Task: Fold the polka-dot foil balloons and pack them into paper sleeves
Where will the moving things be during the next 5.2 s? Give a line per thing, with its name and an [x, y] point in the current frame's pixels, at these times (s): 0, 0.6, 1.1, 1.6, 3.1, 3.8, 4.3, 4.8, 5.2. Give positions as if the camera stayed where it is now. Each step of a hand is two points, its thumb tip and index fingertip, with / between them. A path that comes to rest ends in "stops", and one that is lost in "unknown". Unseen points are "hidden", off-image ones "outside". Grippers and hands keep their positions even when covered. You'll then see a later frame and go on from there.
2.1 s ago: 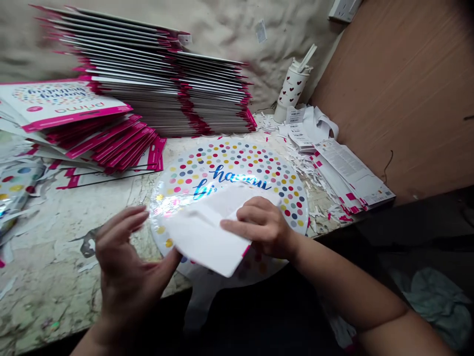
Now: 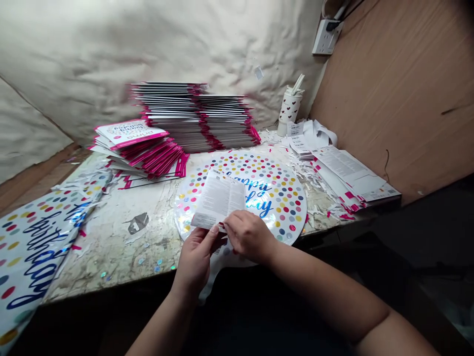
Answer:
white and pink paper sleeve: [218, 202] [249, 196] [163, 74] [185, 82] stops
polka-dot foil birthday balloon: [244, 196] [244, 196] [244, 196] [237, 192] [236, 192] [230, 179] [232, 180] [213, 176] [212, 178]
left hand: [220, 226]/[219, 222] [220, 196]/[221, 173] [156, 55]/[162, 56] [247, 256]/[259, 244] [189, 234]/[199, 232] [221, 214]/[219, 197] [252, 207]/[241, 189] [246, 221]/[244, 204] [178, 208]/[186, 203]
right hand: [225, 228]/[226, 229] [263, 184]/[256, 174] [282, 167]/[282, 162] [271, 196]/[268, 195] [300, 208]/[286, 205] [231, 185]/[233, 170] [274, 193]/[279, 181] [195, 212]/[183, 193] [203, 207]/[196, 197]

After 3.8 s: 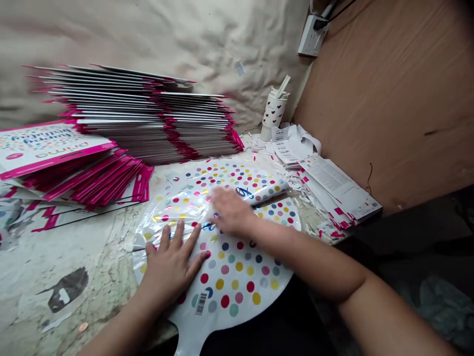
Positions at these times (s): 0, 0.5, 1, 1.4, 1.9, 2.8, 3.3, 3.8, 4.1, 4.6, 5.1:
polka-dot foil birthday balloon: [211, 198] [213, 199] [189, 197] [188, 198] [211, 169] [206, 234] [198, 233] [208, 257] [204, 261] [204, 258] [204, 257]
left hand: [201, 251]/[198, 227] [241, 239]/[225, 214] [233, 255]/[230, 232] [139, 257]/[151, 245] [180, 267]/[170, 235] [203, 278]/[203, 268] [206, 269]/[207, 255] [220, 232]/[227, 215] [229, 234]/[235, 215] [239, 238]/[245, 220] [240, 239]/[242, 218]
right hand: [213, 215]/[215, 192] [264, 217]/[269, 199] [164, 258]/[146, 232] [176, 248]/[166, 233] [223, 181]/[216, 176] [253, 220]/[240, 200] [242, 226]/[230, 208] [238, 235]/[227, 236] [252, 257]/[236, 255] [255, 259]/[246, 266] [260, 252]/[251, 262]

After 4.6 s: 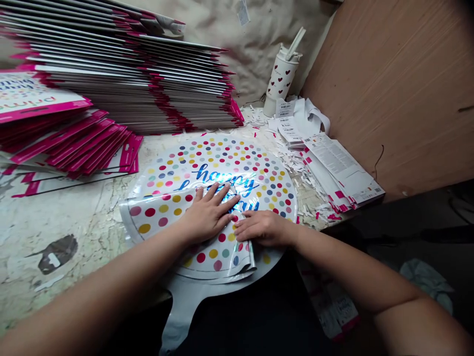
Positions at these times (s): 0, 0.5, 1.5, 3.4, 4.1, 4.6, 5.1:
polka-dot foil birthday balloon: [196, 232] [194, 233] [184, 224] [204, 214] [185, 223] [165, 232] [167, 252]
white and pink paper sleeve: [343, 166] [343, 166] [343, 166] [343, 166] [343, 166] [255, 175] [219, 239]
left hand: [233, 216]/[239, 198] [233, 216]/[236, 196] [206, 268]/[208, 235] [200, 216]/[189, 229] unknown
right hand: [248, 237]/[238, 242] [252, 230]/[243, 238] [237, 190]/[238, 195] [214, 203]/[213, 198] [257, 174]/[265, 150] [261, 197]/[252, 178] [205, 225]/[207, 208]

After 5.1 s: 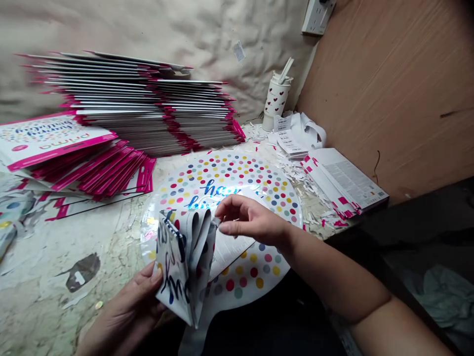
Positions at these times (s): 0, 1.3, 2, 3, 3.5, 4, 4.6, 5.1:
polka-dot foil birthday balloon: [185, 262] [276, 199] [271, 202] [262, 207] hidden hidden hidden hidden
white and pink paper sleeve: [231, 247] hidden [235, 256] [234, 255] [242, 204] [209, 206] [223, 241] [229, 244]
right hand: [219, 235]/[219, 220] [282, 199]/[280, 194] [278, 205]/[277, 199] [258, 203]/[259, 196] [260, 209]/[253, 191] [245, 202]/[242, 179] [218, 232]/[217, 236] [225, 232]/[225, 237]

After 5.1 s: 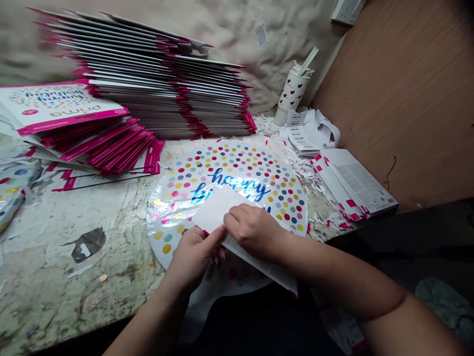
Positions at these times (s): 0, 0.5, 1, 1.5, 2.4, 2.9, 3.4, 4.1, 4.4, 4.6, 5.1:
white and pink paper sleeve: [237, 232] [241, 233] [241, 232] [231, 216] [219, 209] [218, 209] [210, 205] [205, 199] [217, 199] stops
left hand: [226, 229]/[224, 256] [233, 229]/[231, 252] [235, 227]/[231, 250] [229, 236]/[225, 232] [221, 240]/[218, 232] [229, 249]/[229, 252] [198, 267]/[213, 245] [207, 232]/[210, 232] [207, 222]/[201, 226] [203, 218]/[202, 217] [207, 222]/[211, 221]
right hand: [232, 220]/[231, 225] [237, 218]/[236, 222] [240, 216]/[238, 220] [264, 249]/[255, 208] [238, 232]/[237, 221] [239, 246]/[239, 247] [238, 242]/[220, 233] [222, 235]/[214, 223] [217, 241]/[212, 231] [213, 246]/[212, 235] [227, 220]/[227, 228]

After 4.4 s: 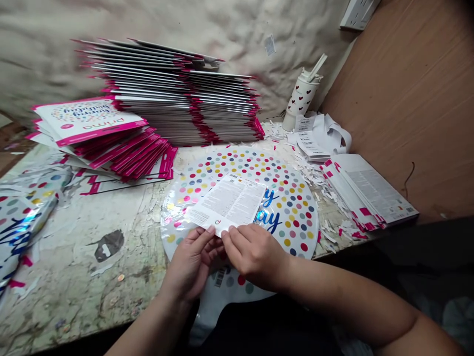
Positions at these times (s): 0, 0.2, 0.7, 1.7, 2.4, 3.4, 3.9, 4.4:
white and pink paper sleeve: [228, 205] [230, 206] [231, 204] [13, 109] [86, 119] [54, 115] [53, 124] [78, 122]
left hand: [218, 228]/[212, 232] [214, 223]/[213, 223] [218, 227]/[221, 227] outside/[23, 122] [104, 146]/[100, 116] [39, 142]/[70, 120] [40, 144]/[57, 132] unknown
right hand: [228, 247]/[223, 236] [224, 251]/[222, 240] [238, 227]/[237, 235] [273, 182]/[268, 169] [260, 204]/[254, 202] [70, 132]/[63, 129] [135, 167]/[128, 164] [249, 208]/[243, 207]

